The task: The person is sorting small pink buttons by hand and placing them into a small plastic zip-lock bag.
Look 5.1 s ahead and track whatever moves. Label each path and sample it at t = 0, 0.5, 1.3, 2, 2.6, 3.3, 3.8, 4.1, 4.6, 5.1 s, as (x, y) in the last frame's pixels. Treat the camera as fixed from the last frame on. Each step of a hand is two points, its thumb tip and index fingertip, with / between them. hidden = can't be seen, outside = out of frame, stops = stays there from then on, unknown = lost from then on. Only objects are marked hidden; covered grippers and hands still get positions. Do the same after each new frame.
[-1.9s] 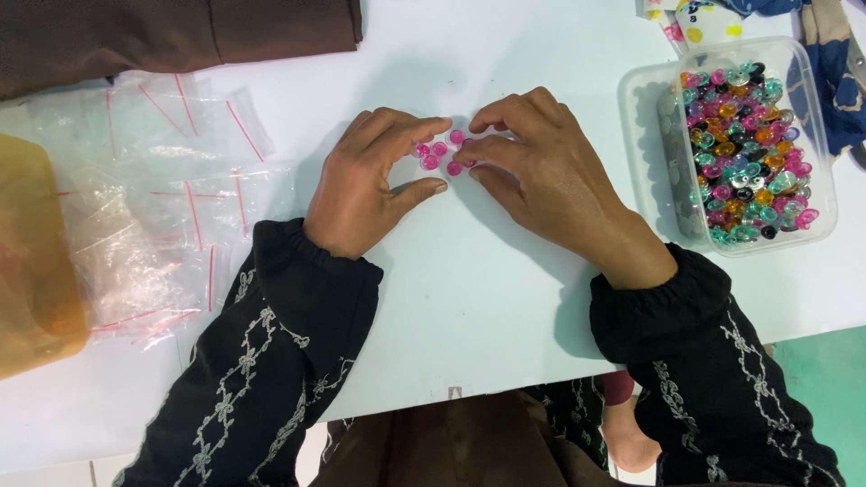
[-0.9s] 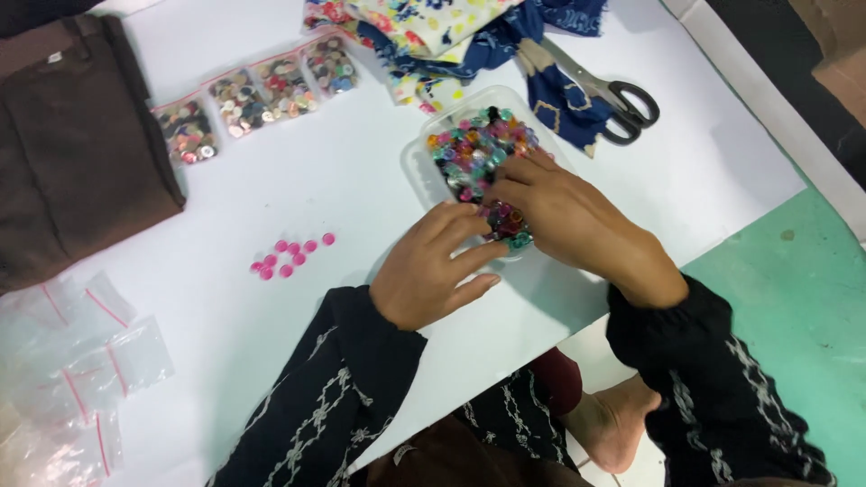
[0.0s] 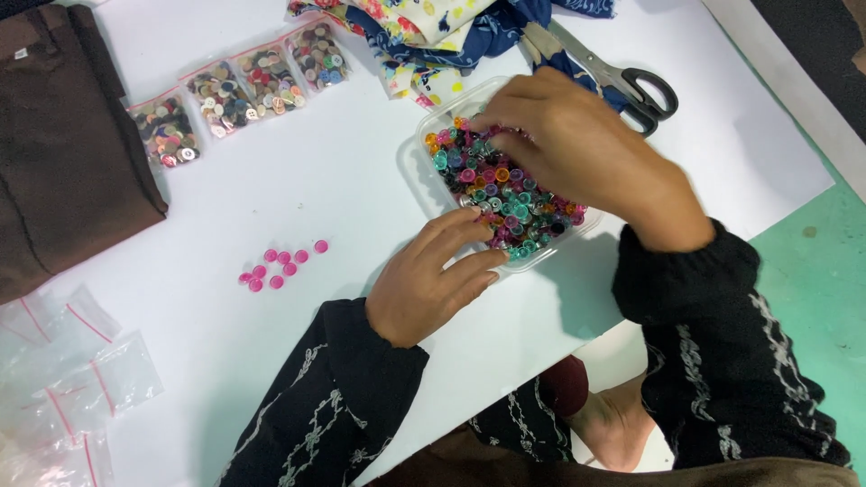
left hand: (496, 269)/(502, 253) (494, 267)/(500, 254) (491, 267)/(498, 253) (491, 264)/(498, 254) (489, 263)/(499, 253) (558, 237)/(556, 237) (565, 226)/(567, 214) (536, 171)/(531, 191) (560, 206)/(538, 224) (542, 165)/(542, 188)
right hand: (491, 147)/(471, 128) (477, 191)/(473, 186) (467, 197)/(462, 190) (502, 211)/(482, 192) (601, 220)/(517, 234) (600, 222)/(585, 222) stops

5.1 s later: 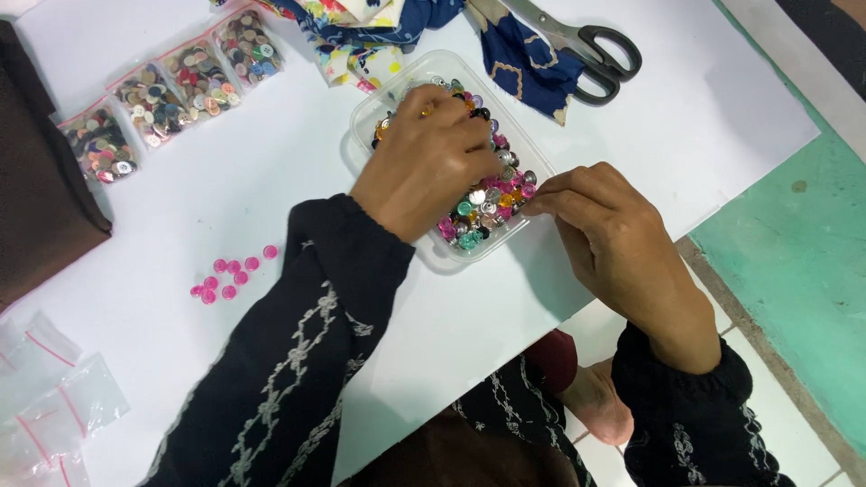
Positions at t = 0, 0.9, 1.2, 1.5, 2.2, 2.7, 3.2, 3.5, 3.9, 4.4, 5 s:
left hand: (486, 146)/(487, 172) (494, 181)/(500, 173) (479, 159)/(508, 146) (417, 142)/(432, 86) (421, 153)/(420, 104) (436, 161)/(425, 109) (418, 206)/(408, 152) (217, 299)/(198, 275) (186, 298)/(158, 271) (217, 321)/(158, 264) (222, 318)/(170, 260)
right hand: (551, 204)/(526, 208) (551, 206)/(522, 210) (549, 211)/(522, 208) (491, 142)/(455, 113) (460, 175)/(447, 155) (450, 175)/(450, 149) (429, 196)/(418, 169) (271, 309)/(251, 298) (188, 301)/(172, 300) (230, 295)/(190, 251) (218, 284)/(201, 270)

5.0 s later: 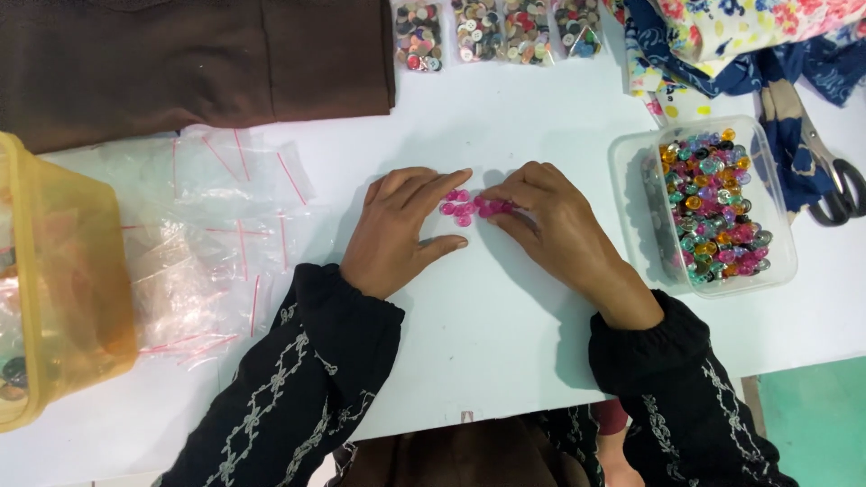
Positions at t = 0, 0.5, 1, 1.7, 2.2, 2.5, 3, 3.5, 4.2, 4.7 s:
bunch of small pink buttons: (472, 207) (466, 205) (458, 205) (453, 205) (448, 201) (439, 203) (478, 200) (440, 204) (495, 198) (495, 198)
left hand: (461, 241)/(466, 175) (458, 237)/(464, 173) (458, 237)/(461, 174) (452, 232)/(460, 172) (435, 220)/(452, 168) (438, 216)/(452, 170) (440, 215)/(455, 173) (433, 215)/(454, 173) (424, 253)/(419, 175) (443, 268)/(449, 211)
right hand: (492, 214)/(485, 196) (488, 214)/(487, 191) (484, 204)/(481, 194) (470, 216)/(468, 206) (473, 212)/(471, 205) (457, 220)/(450, 204) (512, 205)/(494, 170) (448, 212)/(438, 205) (429, 247)/(419, 240) (517, 270)/(504, 267)

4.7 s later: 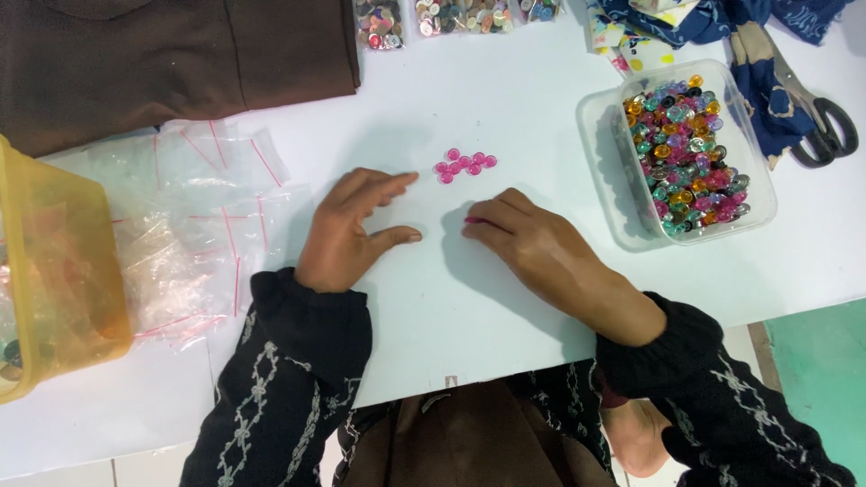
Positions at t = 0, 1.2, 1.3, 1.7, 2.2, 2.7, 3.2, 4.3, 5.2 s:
small clear zip-lock bag: hidden hidden hidden hidden (271, 221) (256, 187) (244, 160) (402, 185) (373, 196)
left hand: (416, 235)/(414, 177) (675, 156)/(670, 164) (676, 151)/(682, 157) (668, 155)/(688, 121) (449, 231)/(450, 193) (277, 226)/(228, 167) (251, 222)/(192, 158) (401, 182)/(394, 177) (418, 196)/(383, 154)
right hand: (487, 230)/(474, 229) (711, 184)/(704, 162) (723, 177)/(714, 158) (681, 155)/(683, 133) (600, 176)/(592, 156) (254, 187)/(251, 145) (282, 147)/(286, 131) (419, 176)/(411, 154) (402, 218)/(394, 208)

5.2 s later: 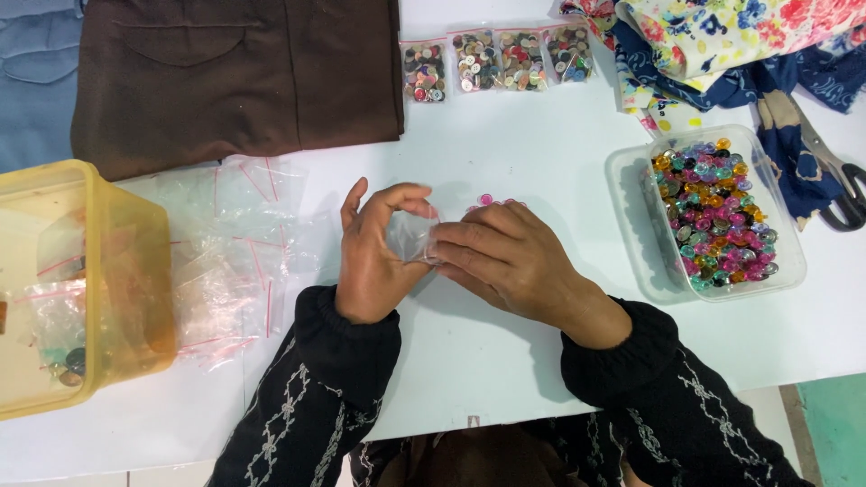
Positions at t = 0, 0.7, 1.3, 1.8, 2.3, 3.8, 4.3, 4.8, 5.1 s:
small clear zip-lock bag: (414, 238) (423, 240) (420, 235) (414, 232) (413, 233) (428, 225) (424, 223) stops
bunch of small pink buttons: (489, 202) (489, 202) (489, 202) hidden hidden (467, 214) (466, 217) (484, 219) (497, 209)
left hand: (454, 238)/(426, 200) (448, 228)/(437, 190) (447, 230)/(441, 202) (440, 228)/(434, 188) (443, 232)/(431, 194) (453, 238)/(435, 192) (448, 232)/(431, 188) stops
right hand: (440, 259)/(434, 250) (428, 271)/(419, 246) (433, 274)/(424, 230) (437, 272)/(423, 227) (432, 278)/(421, 219) (458, 208)/(453, 185) (463, 194)/(434, 177) (500, 221)/(476, 213) (505, 209)/(490, 194)

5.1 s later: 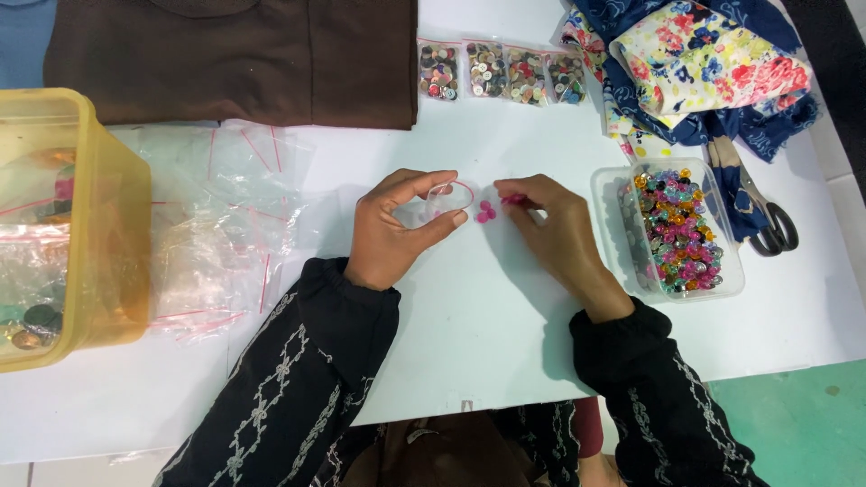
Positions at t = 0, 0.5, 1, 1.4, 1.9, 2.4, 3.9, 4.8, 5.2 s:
bunch of small pink buttons: (498, 207) (487, 199) (467, 212) (482, 212) (436, 213) (437, 213) (433, 218) (452, 230) (453, 230)
left hand: (464, 217)/(453, 175) (466, 219)/(455, 177) (468, 221)/(452, 180) (469, 220)/(456, 177) (465, 214)/(453, 175) (467, 218)/(457, 177) (434, 182)/(461, 181) (457, 203)/(454, 197) (454, 201)/(453, 198)
right hand: (508, 206)/(497, 191) (490, 192)/(480, 174) (467, 190)/(438, 185) (485, 187)/(460, 177) (494, 229)/(477, 223) (503, 196)/(496, 186) (449, 217)/(442, 193) (464, 202)/(463, 203) (465, 201)/(466, 206)

